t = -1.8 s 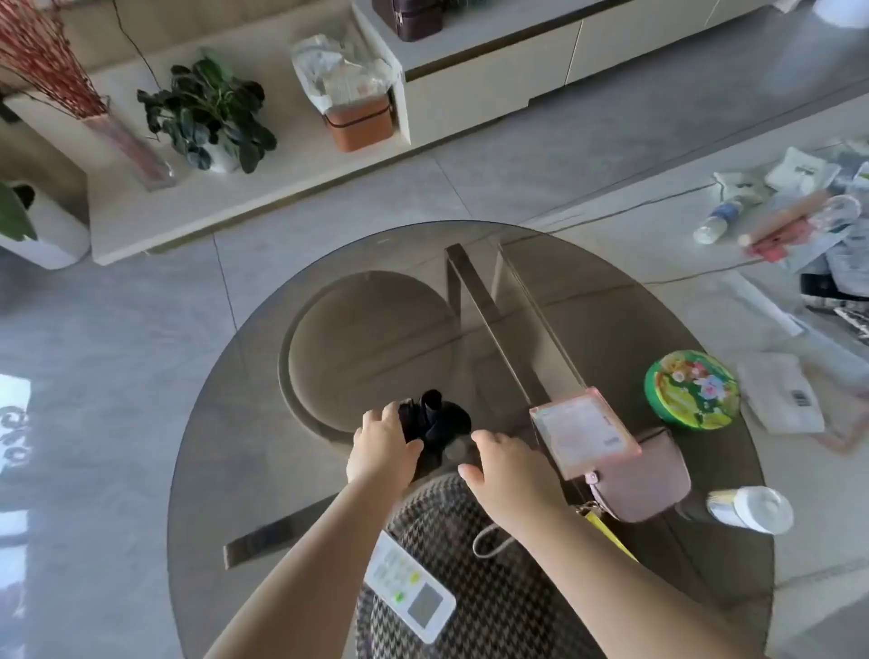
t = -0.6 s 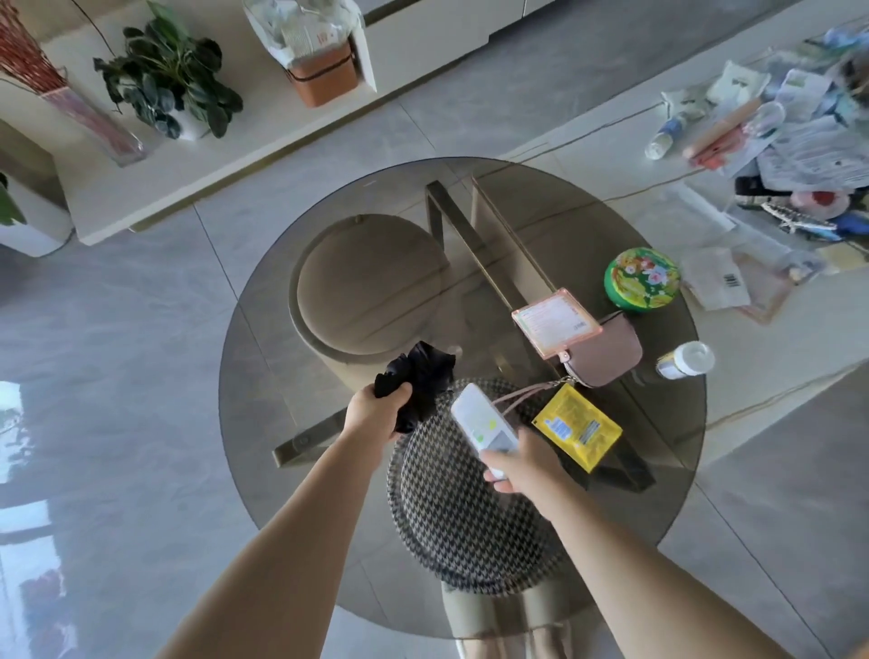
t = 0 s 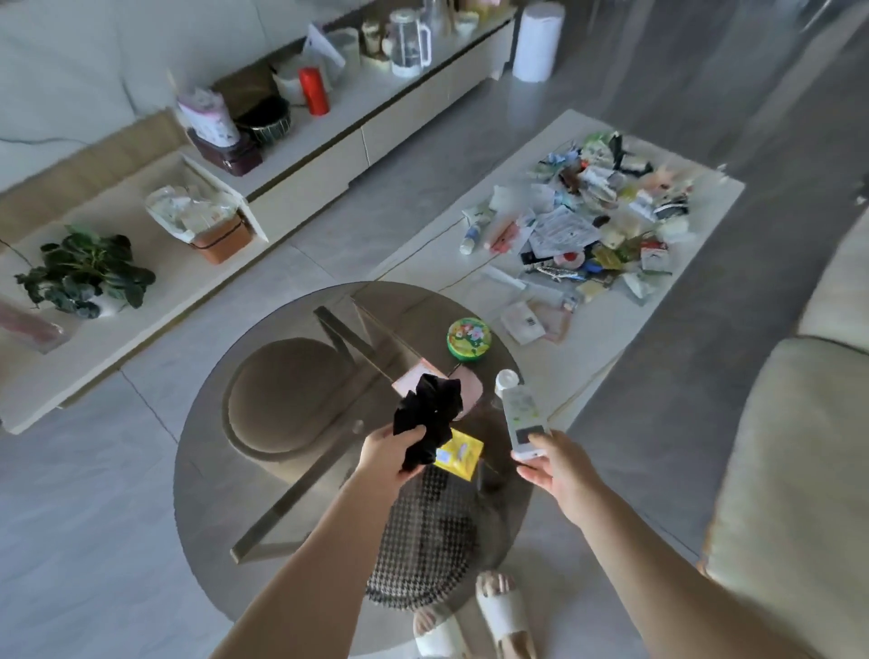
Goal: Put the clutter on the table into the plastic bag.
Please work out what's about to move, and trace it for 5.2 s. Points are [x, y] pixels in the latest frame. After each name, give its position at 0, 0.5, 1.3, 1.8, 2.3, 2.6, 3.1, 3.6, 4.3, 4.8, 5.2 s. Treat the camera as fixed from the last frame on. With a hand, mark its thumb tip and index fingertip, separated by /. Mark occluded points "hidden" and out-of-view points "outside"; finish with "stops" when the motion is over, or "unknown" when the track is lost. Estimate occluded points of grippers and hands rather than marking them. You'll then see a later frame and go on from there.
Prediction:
black scrunchie: [428, 414] [626, 375] [807, 304] [820, 231] outside outside outside outside outside outside outside
white remote control: [524, 421] [747, 389] outside outside outside outside outside outside outside outside outside
left hand: [426, 435]/[418, 431] [621, 387]/[607, 380] [799, 313]/[774, 311] [815, 229]/[797, 235] outside outside outside outside outside outside outside
right hand: [529, 438]/[526, 434] [739, 410]/[732, 400] outside outside outside outside outside outside outside outside outside

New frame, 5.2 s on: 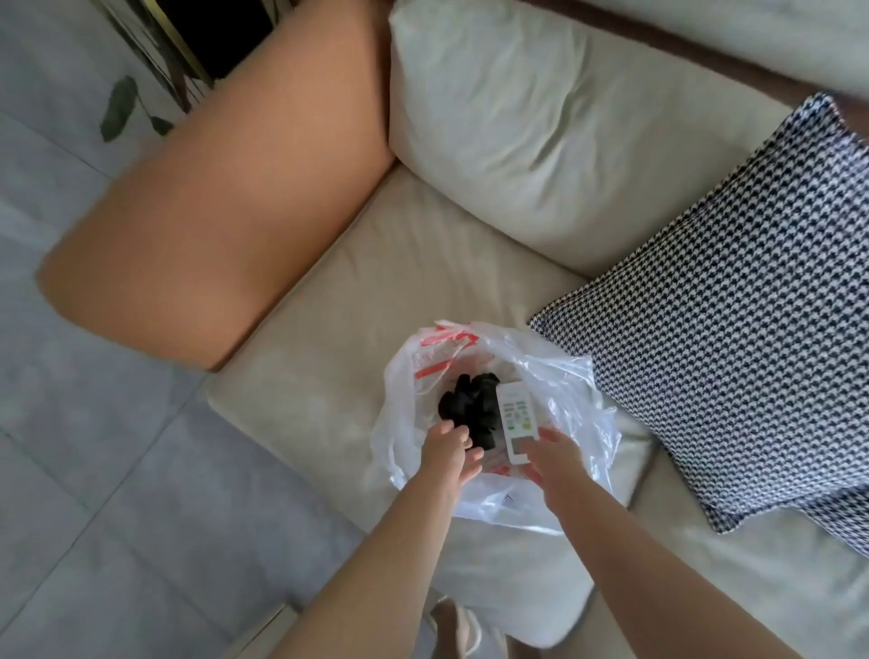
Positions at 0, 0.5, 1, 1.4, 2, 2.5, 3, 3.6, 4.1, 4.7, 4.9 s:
left hand: [463, 432]/[455, 421] [394, 583]/[400, 599] outside outside unknown
right hand: [520, 451]/[526, 431] [469, 553]/[472, 566] outside outside unknown

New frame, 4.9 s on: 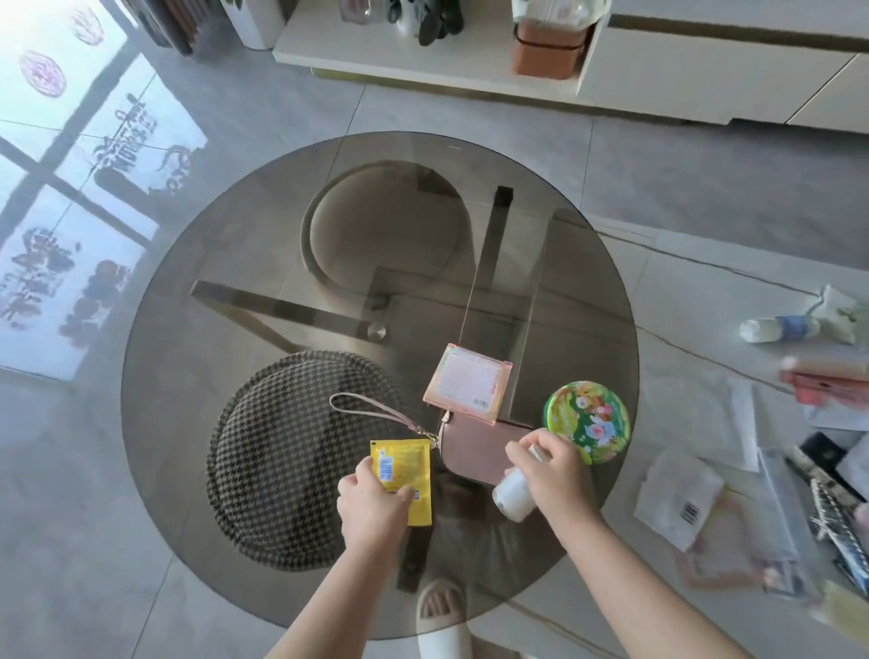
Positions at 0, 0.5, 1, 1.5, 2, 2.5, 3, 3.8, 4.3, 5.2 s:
yellow sachet: [403, 481] [408, 480] [418, 483] [628, 633] outside hidden hidden hidden outside hidden
pink and white flat packet: [467, 383] [467, 377] [502, 395] outside hidden hidden hidden hidden hidden hidden
small white-capped bottle: [519, 489] [493, 444] [532, 481] outside hidden hidden hidden hidden outside hidden
left hand: [409, 481]/[369, 457] [410, 473]/[369, 462] [416, 478]/[413, 478] [649, 639]/[634, 608] outside unknown
right hand: [505, 449]/[514, 455] [474, 401]/[497, 398] [518, 427]/[525, 424] outside unknown

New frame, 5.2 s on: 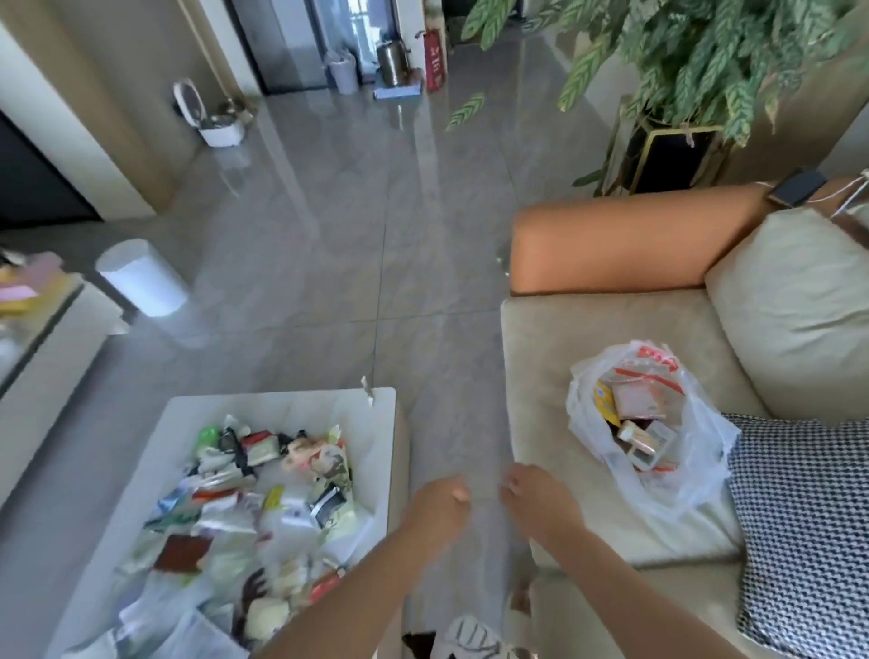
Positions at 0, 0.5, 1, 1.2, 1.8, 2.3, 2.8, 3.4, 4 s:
left hand: [463, 498]/[468, 494] outside outside outside unknown
right hand: [500, 479]/[502, 471] outside outside outside outside outside outside outside outside

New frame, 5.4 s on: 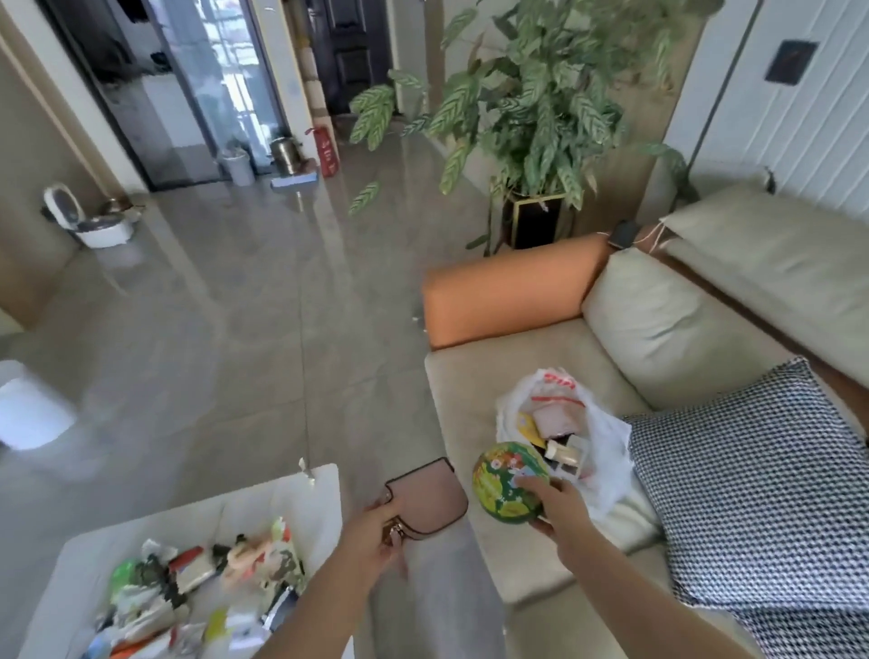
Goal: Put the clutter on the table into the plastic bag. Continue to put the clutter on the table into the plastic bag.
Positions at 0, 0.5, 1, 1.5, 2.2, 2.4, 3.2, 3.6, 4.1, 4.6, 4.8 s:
pink wristlet purse: [426, 499] [518, 413] [540, 398] [540, 410] [529, 410] stops
round green floral tin: [512, 481] [579, 431] [578, 425] [574, 429] stops
left hand: [406, 505]/[405, 501] [502, 406]/[501, 405] [534, 394]/[532, 391] [532, 404]/[526, 396] [468, 447]/[468, 445] [417, 480]/[416, 479] outside outside outside outside outside
right hand: [514, 483]/[523, 480] [580, 423]/[587, 435] [582, 412]/[593, 428] [584, 432]/[594, 429] [501, 443]/[506, 432] [455, 464]/[457, 456] [326, 634]/[324, 630] outside outside outside outside

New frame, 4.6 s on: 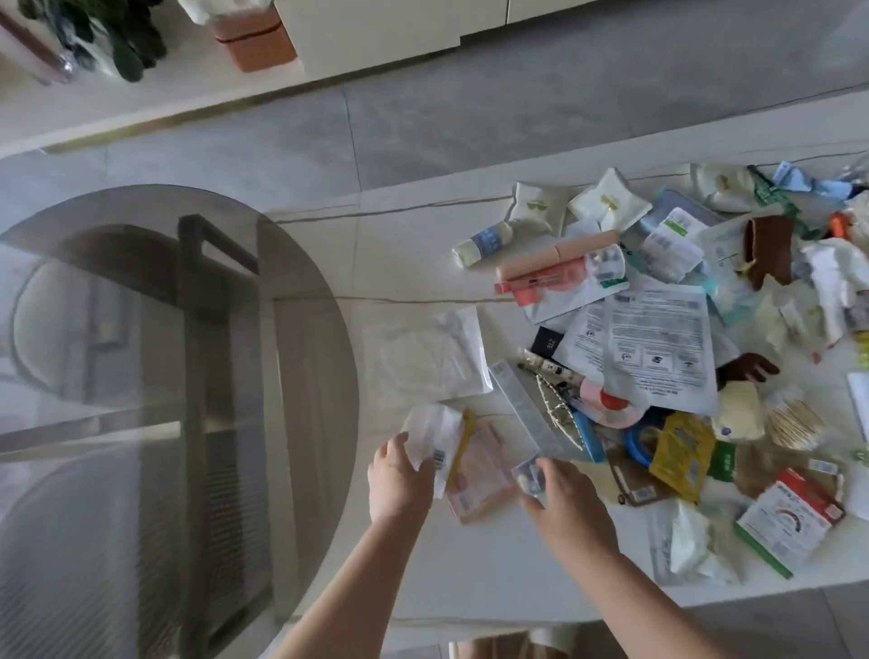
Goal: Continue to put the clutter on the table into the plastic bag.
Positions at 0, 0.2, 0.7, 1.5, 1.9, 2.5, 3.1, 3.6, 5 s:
white barcode packet with yellow sachet: [434, 442] [435, 443] [427, 450] [475, 479] [750, 556] outside hidden outside outside
small clear plastic box: [531, 477] [531, 475] [546, 481] [620, 502] outside outside hidden outside outside
left hand: [428, 457]/[402, 433] [439, 451]/[398, 423] [417, 443]/[412, 467] [471, 471]/[458, 473] [727, 550]/[715, 539] outside outside outside outside
right hand: [519, 478]/[533, 462] [518, 470]/[541, 448] [536, 477]/[556, 454] [608, 516]/[636, 473] outside outside unknown

